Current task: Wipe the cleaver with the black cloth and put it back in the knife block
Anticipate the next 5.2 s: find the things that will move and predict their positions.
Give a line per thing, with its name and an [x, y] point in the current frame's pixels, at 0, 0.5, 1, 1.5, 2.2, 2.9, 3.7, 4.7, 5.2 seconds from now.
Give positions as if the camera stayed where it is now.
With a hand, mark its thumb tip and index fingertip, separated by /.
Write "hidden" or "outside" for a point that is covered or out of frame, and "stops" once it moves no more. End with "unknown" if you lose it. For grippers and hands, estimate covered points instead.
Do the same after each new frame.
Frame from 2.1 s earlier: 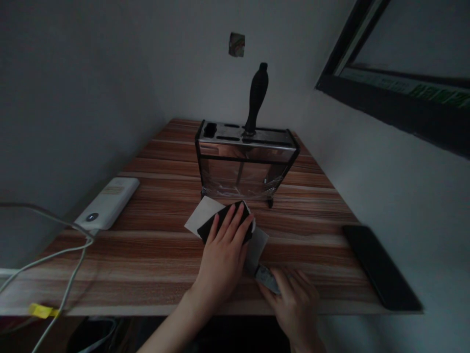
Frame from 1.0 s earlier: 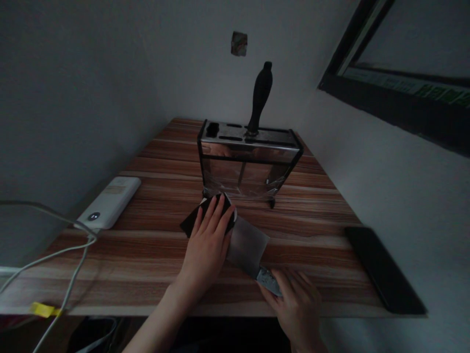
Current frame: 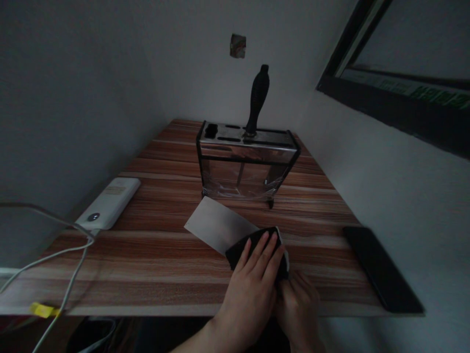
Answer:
cleaver with marbled handle: [230, 231] [223, 223] [248, 246] [240, 246] [236, 240] [279, 221] [402, 36] [313, 34] [305, 58]
black cloth: [258, 254] [246, 241] [219, 221] [200, 205] [175, 209] [218, 238] [249, 247] [247, 243] [247, 243]
left hand: [266, 275]/[285, 249] [258, 259]/[274, 235] [235, 235]/[244, 212] [202, 218]/[208, 195] [173, 211]/[177, 199] [227, 244]/[241, 227] [256, 282]/[276, 258] [235, 215]/[246, 213] [236, 218]/[247, 216]
right hand: [284, 279]/[273, 293] [267, 277]/[268, 275] [264, 277]/[268, 276] [262, 278]/[267, 276] [264, 278]/[268, 277] [292, 277]/[304, 263] [454, 79]/outside outside outside

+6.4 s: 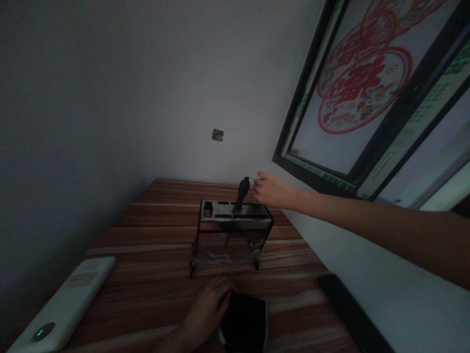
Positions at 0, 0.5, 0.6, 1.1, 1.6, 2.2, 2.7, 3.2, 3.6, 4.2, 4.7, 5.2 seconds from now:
cleaver with marbled handle: [255, 199] [255, 201] [255, 201] [258, 197] [261, 192] [261, 192] [261, 192] [261, 192] [261, 192] [261, 192] [264, 191] [305, 192]
black cloth: [244, 321] [244, 321] [244, 321] [244, 321] [244, 321] [246, 329] [282, 318] [297, 314] stops
steel and clear plastic knife block: [232, 235] [232, 235] [232, 235] [232, 235] [232, 235] [232, 235] [232, 235] [232, 235] [232, 235] [233, 235] [236, 233] [278, 233]
left hand: [227, 294]/[240, 296] [227, 296]/[240, 298] [227, 297]/[240, 298] [227, 298]/[240, 300] [223, 293]/[234, 288] [226, 311]/[231, 305] [265, 302]/[269, 288] [277, 306]/[282, 293] [256, 293]/[270, 285] [209, 243]/[204, 217] [210, 242]/[206, 220] [253, 242]/[245, 213]
right hand: [258, 194]/[261, 198] [258, 196]/[261, 202] [258, 196]/[261, 202] [256, 198]/[254, 201] [280, 290]/[273, 284] [267, 314]/[269, 313] [299, 300]/[300, 301] [309, 296]/[306, 298] [312, 280]/[311, 278] [262, 240]/[255, 214] [264, 237]/[259, 213] [306, 239]/[297, 218]

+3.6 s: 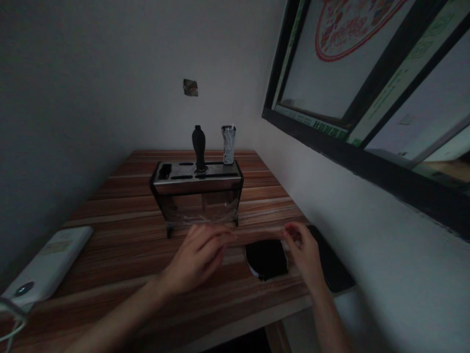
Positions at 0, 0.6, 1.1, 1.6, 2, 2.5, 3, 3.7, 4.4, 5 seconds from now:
cleaver with marbled handle: [228, 147] [228, 147] [232, 145] [282, 142] [293, 151] stops
steel and clear plastic knife block: [200, 195] [201, 196] [205, 195] [252, 191] [262, 196] stops
left hand: [219, 246]/[234, 239] [171, 207]/[170, 182] [174, 205]/[173, 184] [222, 202]/[218, 174] [233, 206]/[228, 179] [235, 205]/[228, 179] [237, 206]/[225, 175] [195, 228]/[199, 226] [200, 235]/[205, 240] [200, 236]/[203, 243]
right hand: [285, 231]/[284, 229] [232, 199]/[229, 174] [236, 196]/[233, 173] [281, 194]/[275, 174] [291, 201]/[284, 181] [289, 199]/[283, 183] [290, 197]/[283, 183] [235, 247]/[235, 252] [189, 249]/[196, 262] unknown

